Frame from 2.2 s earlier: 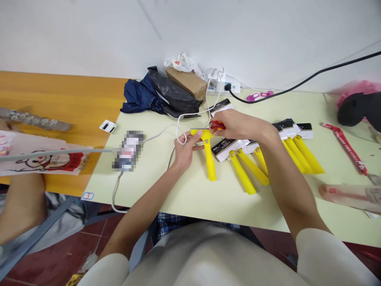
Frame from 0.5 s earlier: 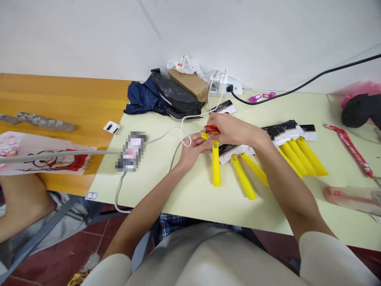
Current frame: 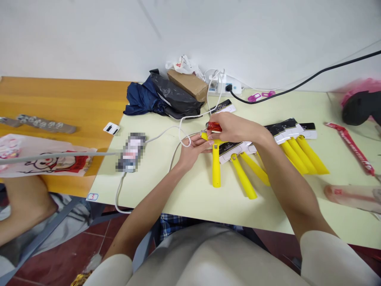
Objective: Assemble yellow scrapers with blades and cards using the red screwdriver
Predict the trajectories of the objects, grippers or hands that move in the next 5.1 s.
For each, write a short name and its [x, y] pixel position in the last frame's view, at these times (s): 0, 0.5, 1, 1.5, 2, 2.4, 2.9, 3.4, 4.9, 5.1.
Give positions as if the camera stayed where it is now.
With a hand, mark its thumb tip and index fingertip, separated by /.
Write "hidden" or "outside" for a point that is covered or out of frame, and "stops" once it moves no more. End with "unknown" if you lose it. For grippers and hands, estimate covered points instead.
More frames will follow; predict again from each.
yellow scraper: [215, 155] [217, 156] [215, 153] [220, 143] [229, 145] [227, 144] [224, 141] [221, 148] [215, 152] [215, 152]
red screwdriver: [214, 126] [214, 128] [227, 125] [238, 117] [245, 118] [243, 113] [237, 115] [240, 116] [237, 117] [233, 120]
left hand: [215, 142]/[212, 136] [216, 142]/[213, 136] [213, 139]/[206, 135] [221, 150]/[208, 124] [235, 161]/[230, 131] [228, 152]/[232, 132] [226, 147]/[221, 130] [227, 148]/[217, 136] [222, 141]/[212, 137] [222, 142]/[214, 137]
right hand: [213, 137]/[216, 134] [216, 139]/[218, 135] [222, 135]/[234, 132] [229, 129]/[243, 126] [238, 131]/[246, 129] [237, 128]/[248, 128] [220, 125]/[239, 132] [231, 130]/[238, 127] [227, 129]/[241, 125] [228, 129]/[243, 125]

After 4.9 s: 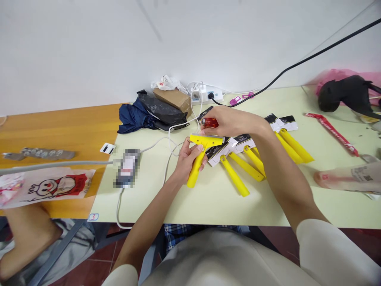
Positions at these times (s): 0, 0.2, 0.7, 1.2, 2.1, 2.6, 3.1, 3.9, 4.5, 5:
yellow scraper: [199, 156] [200, 156] [200, 156] [200, 156] [167, 144] [166, 144] [170, 145] [177, 147] [189, 156] [189, 157]
red screwdriver: [211, 122] [209, 125] [206, 127] [208, 126] [197, 123] [189, 149] [191, 148] [192, 142] [192, 135] [195, 135]
left hand: [203, 145]/[197, 143] [203, 146]/[199, 142] [203, 146]/[199, 142] [203, 146]/[198, 143] [166, 133]/[161, 134] [163, 135]/[159, 137] [168, 135]/[163, 137] [178, 139]/[172, 139] [192, 145]/[185, 145] [194, 146]/[187, 146]
right hand: [206, 133]/[216, 128] [207, 133]/[217, 128] [209, 133]/[214, 131] [207, 133]/[214, 131] [195, 125]/[195, 128] [188, 153]/[189, 152] [191, 155]/[195, 152] unknown

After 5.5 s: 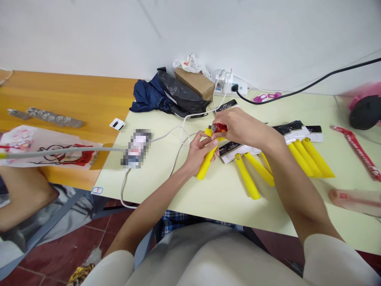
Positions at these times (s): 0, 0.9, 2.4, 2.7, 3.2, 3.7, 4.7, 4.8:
red screwdriver: [221, 127] [230, 118] [231, 123] [234, 123] [234, 123] [235, 125] hidden hidden
left hand: [219, 141]/[208, 139] [220, 141]/[211, 140] [212, 135]/[206, 136] stops
right hand: [223, 131]/[227, 134] [219, 130]/[237, 126] [223, 131]/[223, 132] [224, 132]/[223, 133] stops

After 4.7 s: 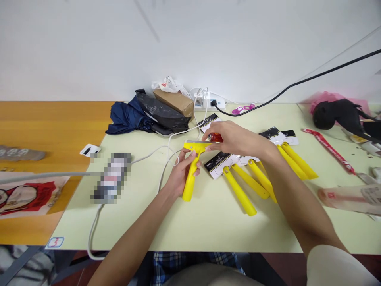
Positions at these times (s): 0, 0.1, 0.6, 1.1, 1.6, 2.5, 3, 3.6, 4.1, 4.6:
red screwdriver: hidden hidden [285, 127] [256, 133] [248, 123] [234, 113] [235, 116] [230, 117] [230, 120] [231, 123]

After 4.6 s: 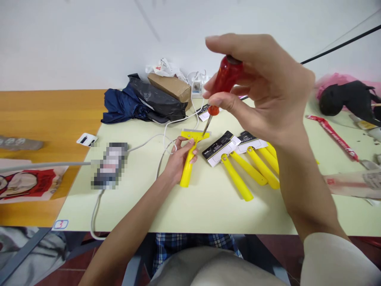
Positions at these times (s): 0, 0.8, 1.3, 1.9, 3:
red screwdriver: [221, 91] [216, 90] [220, 85] [216, 82] [219, 89]
right hand: [220, 101]/[204, 50] [214, 100]/[199, 53] [202, 109]/[196, 35] [216, 99]/[205, 36] [209, 108]/[198, 57]

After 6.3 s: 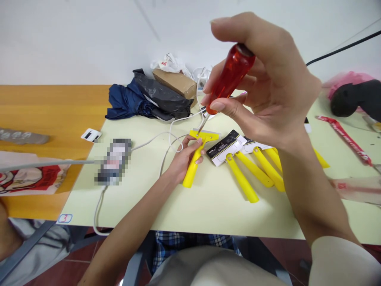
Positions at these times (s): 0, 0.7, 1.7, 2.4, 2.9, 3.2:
red screwdriver: [224, 86] [222, 88] [222, 90] [229, 94] [226, 88] [226, 89]
right hand: [218, 117]/[214, 27] [211, 118]/[204, 45] [212, 113]/[201, 43] unknown

